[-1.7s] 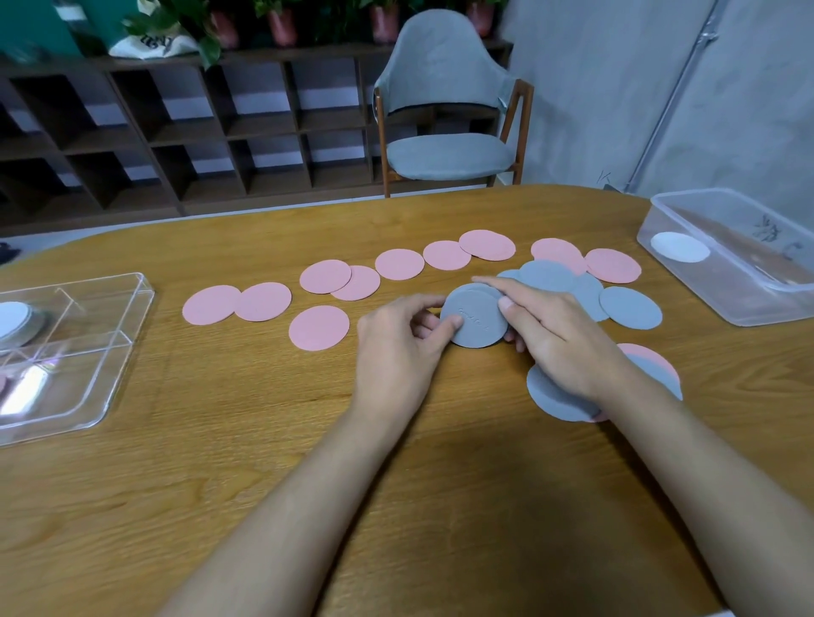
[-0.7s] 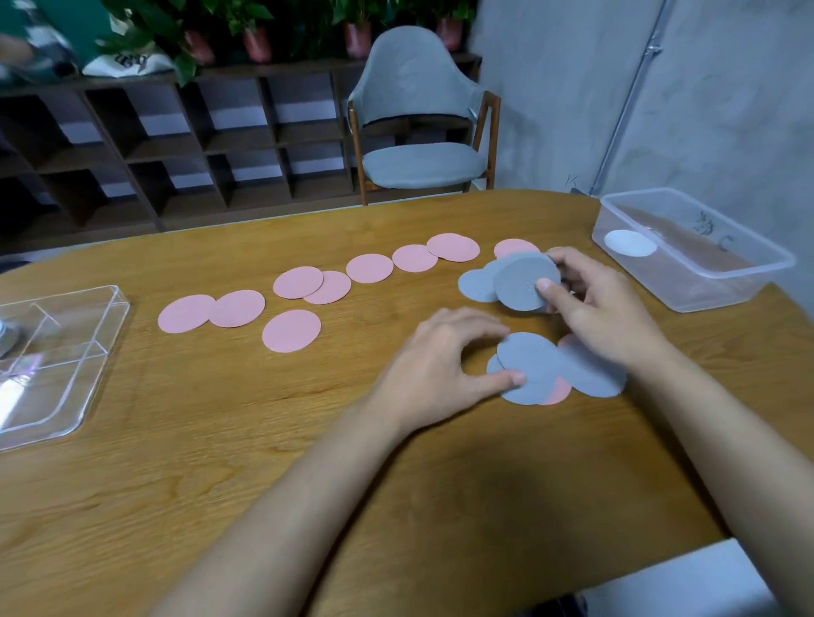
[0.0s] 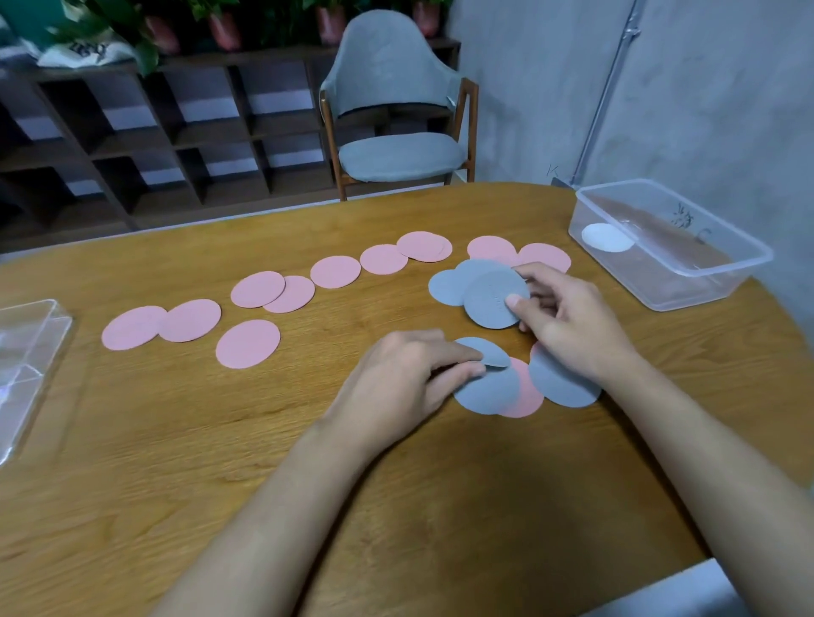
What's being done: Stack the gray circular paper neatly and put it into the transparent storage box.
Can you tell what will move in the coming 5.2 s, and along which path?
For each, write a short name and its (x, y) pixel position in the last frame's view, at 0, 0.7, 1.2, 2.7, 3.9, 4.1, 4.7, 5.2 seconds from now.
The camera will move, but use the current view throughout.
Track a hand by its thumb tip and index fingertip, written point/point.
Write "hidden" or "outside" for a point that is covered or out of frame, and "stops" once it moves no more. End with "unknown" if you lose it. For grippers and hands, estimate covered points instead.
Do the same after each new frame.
stack of gray paper circles: (496, 298) (474, 316) (479, 303) (478, 310) (505, 290) (504, 293) (493, 300) (459, 316)
gray paper circle: (483, 352) (462, 327) hidden hidden hidden hidden hidden hidden
gray paper circle: (487, 389) (487, 389) (487, 389) (463, 326) hidden hidden hidden hidden
gray paper circle: (562, 378) (562, 378) (562, 378) (562, 378) (550, 389) (518, 387) (461, 328) (450, 327)
left hand: (479, 361)/(486, 353) (454, 320)/(441, 288) (468, 324)/(435, 288) (443, 327)/(442, 293) (543, 427)/(543, 380) (523, 414)/(499, 382) (447, 329)/(445, 325) (439, 315)/(430, 299)
right hand: (510, 299)/(498, 284) (497, 303)/(466, 279) (499, 299)/(484, 266) (502, 296)/(475, 270) (519, 289)/(511, 271) (518, 292)/(509, 274) (502, 298)/(492, 275) (478, 310)/(466, 269)

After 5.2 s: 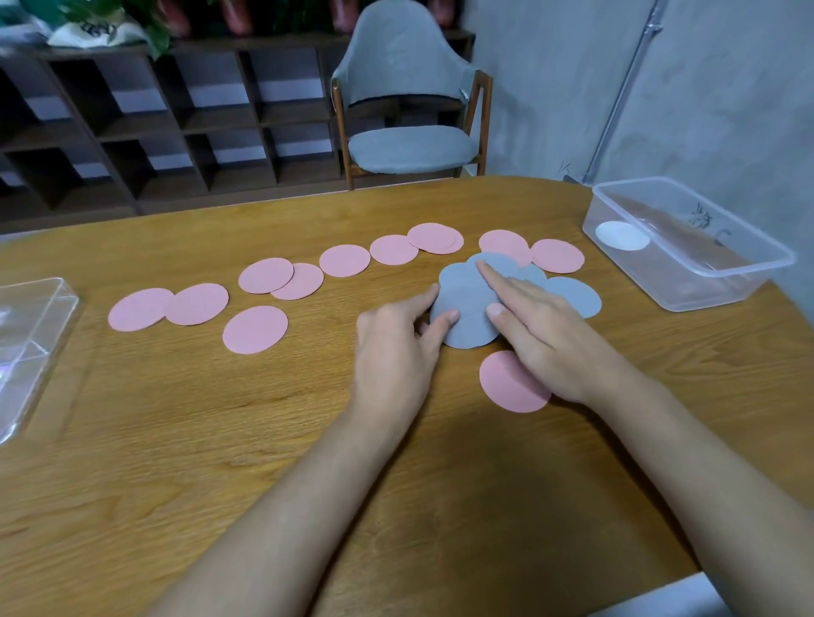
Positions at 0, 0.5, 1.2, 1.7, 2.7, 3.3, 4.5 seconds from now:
stack of gray paper circles: (471, 309) (470, 317) (549, 287) (561, 291) (511, 297) (500, 295) (531, 296)
gray paper circle: (493, 265) (493, 265) (493, 265) (487, 270) (462, 269) (479, 301) hidden
gray paper circle: (457, 275) (457, 275) (457, 275) (465, 288) (465, 306) hidden (476, 312)
left hand: (451, 307)/(442, 290) (443, 319)/(436, 289) (452, 319)/(450, 294) (481, 293)/(472, 269) (454, 281)/(465, 265) (475, 305)/(469, 246) (486, 326)/(478, 302)
right hand: (491, 303)/(479, 261) (480, 320)/(473, 296) (564, 288)/(553, 276) (574, 293)/(567, 278) (521, 296)/(521, 285) (517, 296)/(506, 269) (547, 303)/(550, 274)

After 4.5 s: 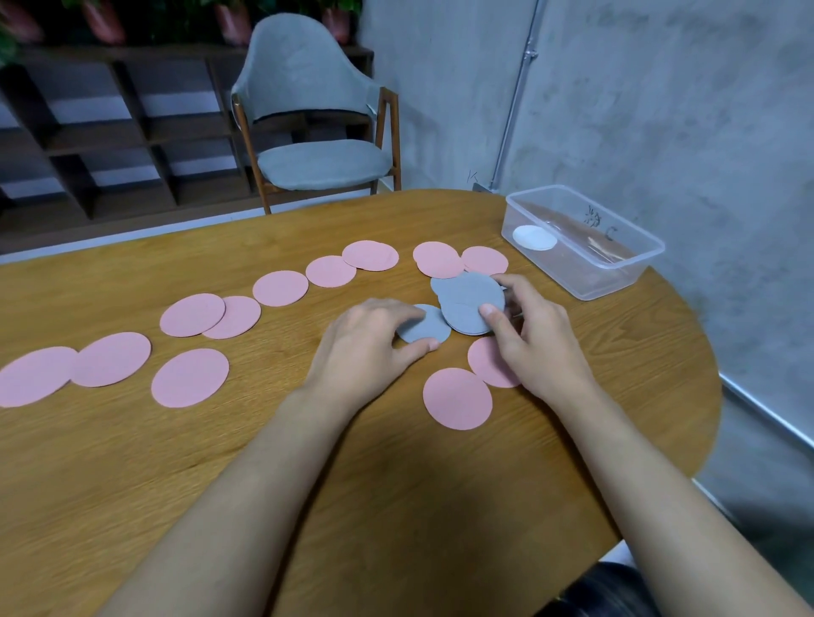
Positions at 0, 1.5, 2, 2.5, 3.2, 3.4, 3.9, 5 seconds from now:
stack of gray paper circles: (472, 303) (456, 315) (443, 313) (465, 308) (566, 296) (563, 298) (531, 293) (503, 300)
gray paper circle: (425, 324) (438, 312) hidden hidden hidden hidden hidden hidden
gray paper circle: (510, 296) (510, 296) (510, 296) (510, 296) (509, 298) (503, 304) (489, 301) hidden
left hand: (436, 336)/(425, 314) (434, 320)/(427, 315) (438, 312)/(421, 275) (442, 302)/(439, 280) (516, 318)/(508, 282) (513, 315)/(486, 312) (472, 296)/(478, 284) (479, 301)/(462, 284)
right hand: (487, 308)/(486, 281) (480, 304)/(460, 272) (457, 316)/(458, 268) (479, 312)/(472, 286) (577, 301)/(577, 279) (576, 301)/(573, 279) (539, 298)/(535, 276) (517, 302)/(511, 271)

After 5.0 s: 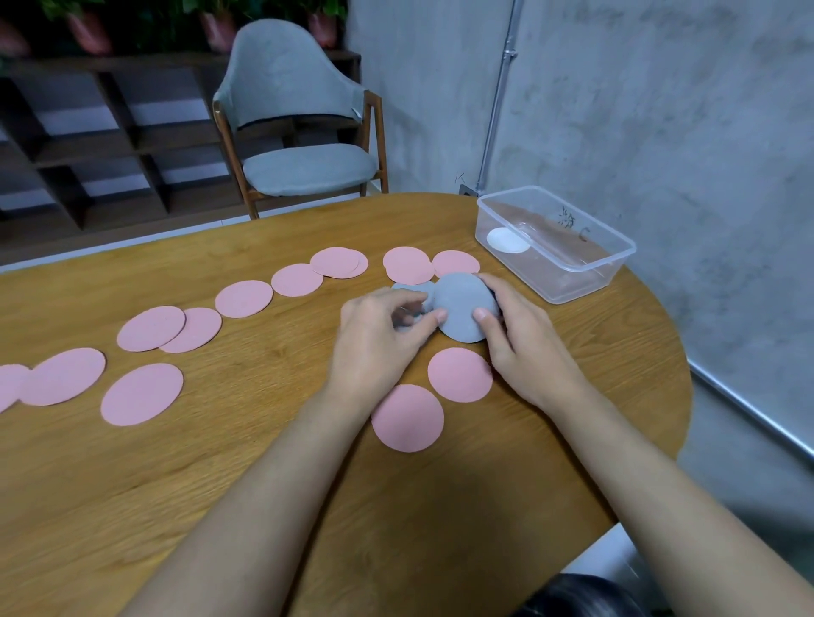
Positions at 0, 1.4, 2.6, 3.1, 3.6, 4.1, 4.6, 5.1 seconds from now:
stack of gray paper circles: (466, 307) (454, 307) (479, 297) (476, 297) (447, 304) (454, 304) (434, 312) (176, 401)
gray paper circle: (415, 296) hidden (419, 298) (430, 309) (442, 312) hidden hidden hidden
left hand: (440, 308)/(424, 290) (443, 308)/(432, 270) (418, 299)/(411, 304) (419, 309)/(423, 295) (433, 305)/(423, 268) (437, 305)/(431, 262) (411, 325)/(408, 293) (118, 447)/(113, 400)
right hand: (479, 308)/(475, 276) (482, 304)/(473, 266) (484, 303)/(487, 277) (480, 306)/(486, 263) (470, 309)/(471, 261) (467, 313)/(463, 278) (453, 321)/(448, 288) (195, 428)/(183, 382)

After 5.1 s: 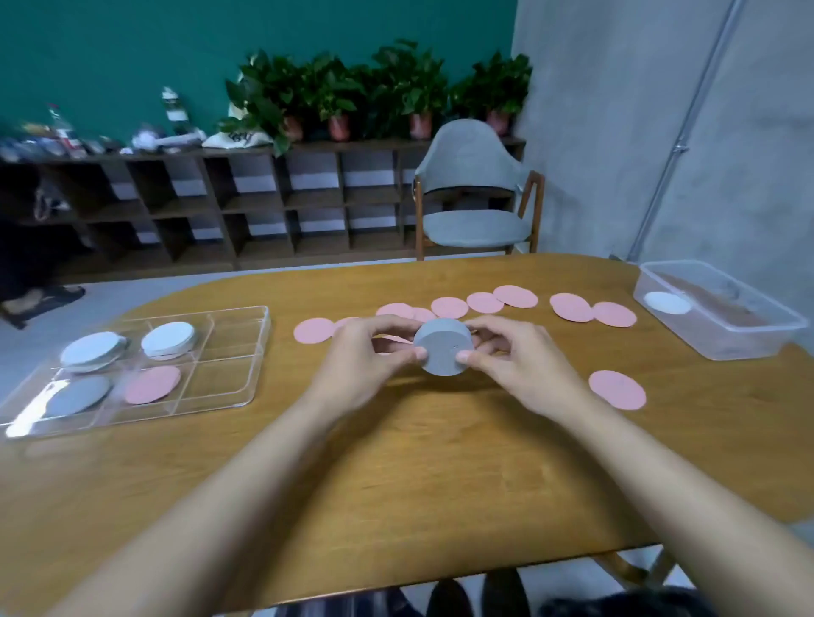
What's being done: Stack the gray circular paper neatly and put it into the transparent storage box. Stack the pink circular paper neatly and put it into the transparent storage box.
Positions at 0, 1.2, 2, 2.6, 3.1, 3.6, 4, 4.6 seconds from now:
stack of gray paper circles: (443, 346) (68, 380) (85, 392) (65, 393) stops
pink paper circle: (393, 349) (393, 349) (393, 349) (393, 349) (393, 349) (402, 344) (411, 345) (424, 337)
pink paper circle: (350, 323) (350, 323) (350, 323) (350, 323) (350, 323) (350, 323) (358, 331) (386, 339)
left hand: (422, 358)/(423, 334) (5, 383)/outside (34, 386)/(30, 397) (173, 345)/(167, 341) (370, 362)/(367, 344) (402, 346)/(403, 345) (374, 329)/(368, 315) (379, 329)/(387, 334)
right hand: (459, 359)/(456, 334) (53, 372)/(70, 356) (68, 373)/(85, 359) (199, 346)/(205, 325) (404, 357)/(403, 338) (414, 364)/(407, 328) (420, 342)/(419, 346) (431, 333)/(429, 327)

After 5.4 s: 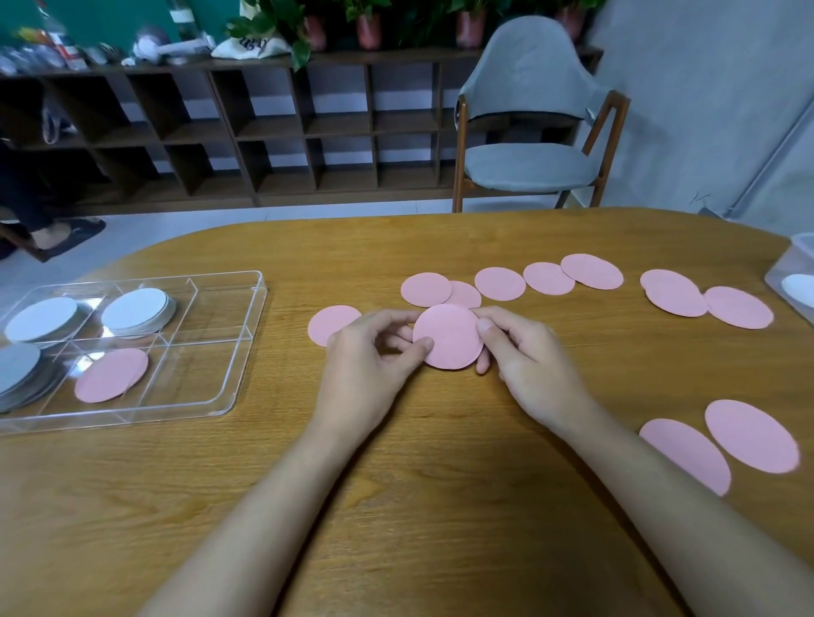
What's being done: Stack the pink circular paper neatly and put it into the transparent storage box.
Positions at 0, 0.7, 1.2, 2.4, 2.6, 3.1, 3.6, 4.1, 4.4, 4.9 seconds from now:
pink paper circle: (453, 336) (460, 334) (461, 333) (504, 315) (504, 313) (499, 314) (480, 323) (515, 306) (513, 309) (492, 314)
pink paper circle: (334, 326) (367, 332) (403, 348) hidden hidden hidden hidden hidden hidden hidden
pink paper circle: (426, 289) (426, 289) (426, 289) (434, 290) (435, 295) (438, 310) (470, 323) hidden hidden hidden
pink paper circle: (462, 295) (462, 295) (462, 295) (462, 295) (462, 295) (462, 295) (462, 295) (455, 298) (449, 326) (470, 327)
left hand: (427, 343)/(426, 318) (379, 328)/(367, 335) (393, 304)/(397, 322) (446, 316)/(430, 269) (445, 311)/(440, 290) (423, 313)/(427, 304) (456, 321)/(448, 305) (462, 336)/(456, 296) (469, 334)/(457, 320) (451, 306)/(454, 309)
right hand: (483, 322)/(455, 317) (478, 330)/(466, 324) (478, 327)/(469, 319) (523, 309)/(513, 299) (524, 308)/(514, 299) (518, 309)/(508, 299) (509, 312)/(481, 302) (536, 307)/(526, 288) (533, 308)/(525, 291) (515, 316)/(494, 289)

